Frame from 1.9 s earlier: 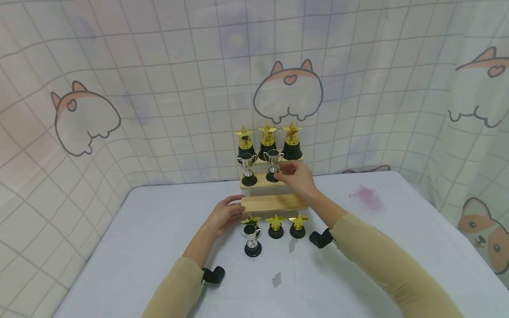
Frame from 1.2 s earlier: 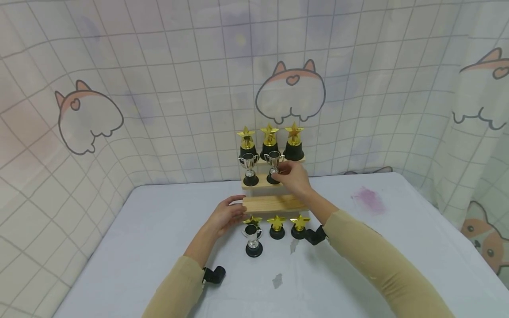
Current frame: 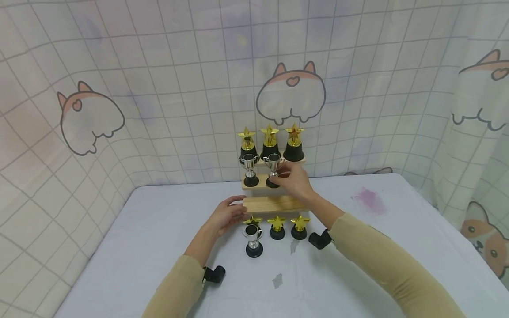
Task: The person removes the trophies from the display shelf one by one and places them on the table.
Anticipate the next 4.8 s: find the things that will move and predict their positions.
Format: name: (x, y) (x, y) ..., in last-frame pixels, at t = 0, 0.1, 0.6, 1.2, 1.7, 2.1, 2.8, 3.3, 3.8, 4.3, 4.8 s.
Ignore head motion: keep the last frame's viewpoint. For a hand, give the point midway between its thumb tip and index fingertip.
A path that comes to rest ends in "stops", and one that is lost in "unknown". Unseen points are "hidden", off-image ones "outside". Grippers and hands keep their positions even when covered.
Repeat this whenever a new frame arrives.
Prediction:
small silver cup trophy: (274, 170) (273, 171) (277, 177) (280, 190) (282, 205) (281, 215) (282, 231) (278, 239) stops
right hand: (271, 174) (271, 175) (275, 181) (278, 194) (278, 209) (277, 218) (278, 234) (276, 240) (277, 241) (279, 241) (291, 235)

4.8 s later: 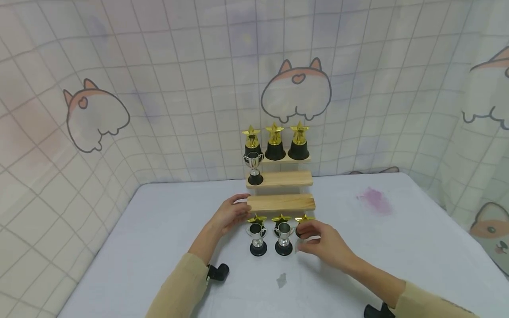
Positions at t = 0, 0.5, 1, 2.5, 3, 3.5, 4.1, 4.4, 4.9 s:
small silver cup trophy: (254, 169) (254, 169) (254, 169) (253, 169) (253, 168) (254, 169) (260, 169) (264, 171) (274, 176)
right hand: (295, 234) (299, 216) (286, 193) (257, 172) (253, 171) (254, 173) (260, 173) (263, 175) (272, 180)

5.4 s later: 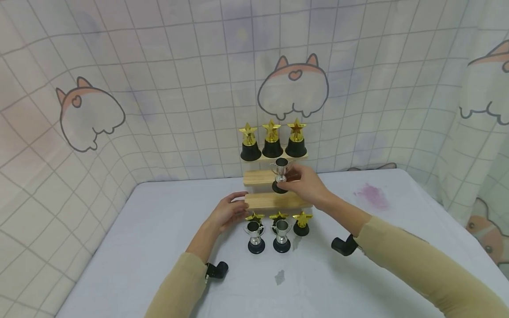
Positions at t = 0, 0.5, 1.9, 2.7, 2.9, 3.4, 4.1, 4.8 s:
small silver cup trophy: (281, 176) (288, 186) (308, 219) (308, 233) stops
right hand: (278, 180) (284, 190) (302, 222) (303, 236) (302, 237) (301, 237) (316, 223) (316, 188)

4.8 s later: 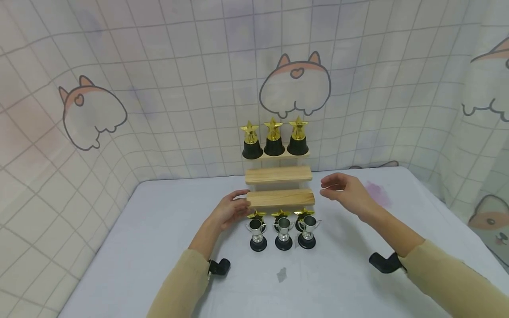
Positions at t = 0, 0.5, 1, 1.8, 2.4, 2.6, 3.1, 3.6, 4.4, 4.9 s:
gold star trophy with tall black base: (298, 137) (298, 137) (298, 137) (298, 137) (298, 137) (297, 137) (298, 137) (301, 141) (307, 151) (305, 161)
right hand: (318, 186) (310, 166) (308, 157) (303, 146) (299, 142) (297, 139) (297, 139) (300, 142) (306, 152) (304, 162)

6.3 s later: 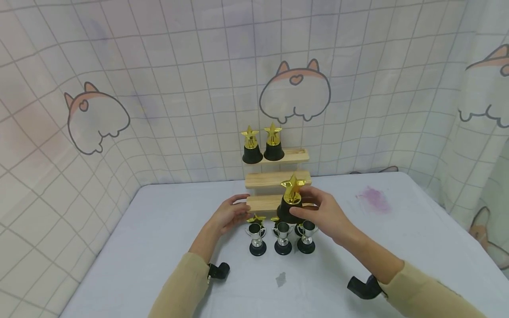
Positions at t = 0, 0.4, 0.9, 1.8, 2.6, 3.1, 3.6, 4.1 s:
gold star trophy with tall black base: (292, 199) (287, 211) (276, 229) (261, 254) (258, 264) (256, 263) stops
right hand: (291, 199) (286, 209) (274, 225) (260, 249) (256, 259) (254, 259) (255, 256) (258, 254)

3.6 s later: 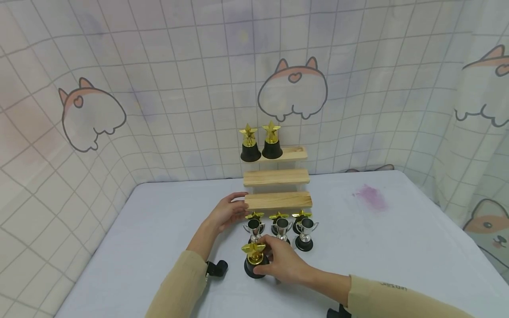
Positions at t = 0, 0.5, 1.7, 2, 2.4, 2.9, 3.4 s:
right hand: (253, 254) (257, 252) (280, 236) (285, 212) (288, 189) (287, 166) (281, 151)

